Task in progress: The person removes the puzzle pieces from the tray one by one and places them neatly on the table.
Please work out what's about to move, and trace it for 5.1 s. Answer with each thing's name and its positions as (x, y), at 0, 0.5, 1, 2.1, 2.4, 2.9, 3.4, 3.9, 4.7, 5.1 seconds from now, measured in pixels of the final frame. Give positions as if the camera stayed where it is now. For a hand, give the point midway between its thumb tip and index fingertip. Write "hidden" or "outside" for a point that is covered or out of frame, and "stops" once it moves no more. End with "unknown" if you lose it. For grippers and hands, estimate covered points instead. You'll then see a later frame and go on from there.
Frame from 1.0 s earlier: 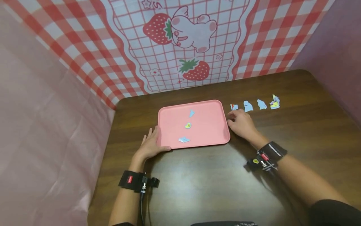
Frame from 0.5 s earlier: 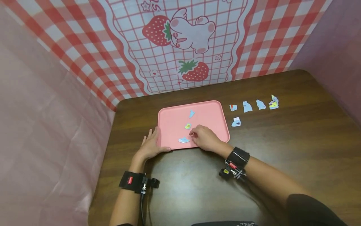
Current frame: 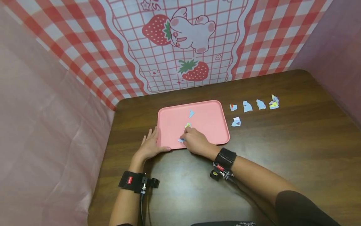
light blue and white puzzle piece: (182, 140) (183, 139) (185, 135) (217, 122) (232, 119) (248, 119) stops
right hand: (185, 140) (185, 139) (188, 135) (221, 119) (236, 116) (251, 115) (254, 117) (253, 115) (208, 120) (193, 124)

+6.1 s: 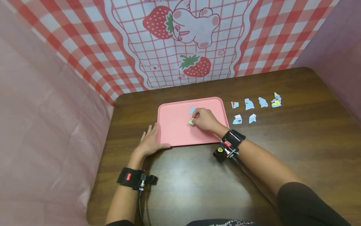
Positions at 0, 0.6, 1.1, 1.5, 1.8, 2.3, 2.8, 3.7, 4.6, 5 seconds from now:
small yellow patterned puzzle piece: (192, 122) (202, 119) (222, 117) (239, 115) (250, 113) (263, 113) (266, 115) stops
right hand: (196, 120) (206, 117) (226, 116) (243, 114) (255, 112) (267, 112) (271, 113) (224, 109) (196, 112) (200, 114)

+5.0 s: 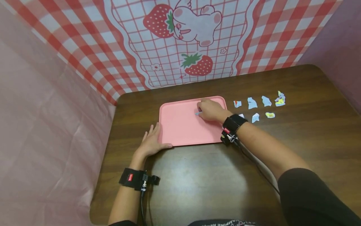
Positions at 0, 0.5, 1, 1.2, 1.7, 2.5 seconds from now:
narrow light blue puzzle piece: (199, 113) (203, 112) (221, 112) (234, 111) (265, 109) (284, 112)
right hand: (202, 114) (206, 114) (224, 111) (236, 111) (266, 107) (285, 110)

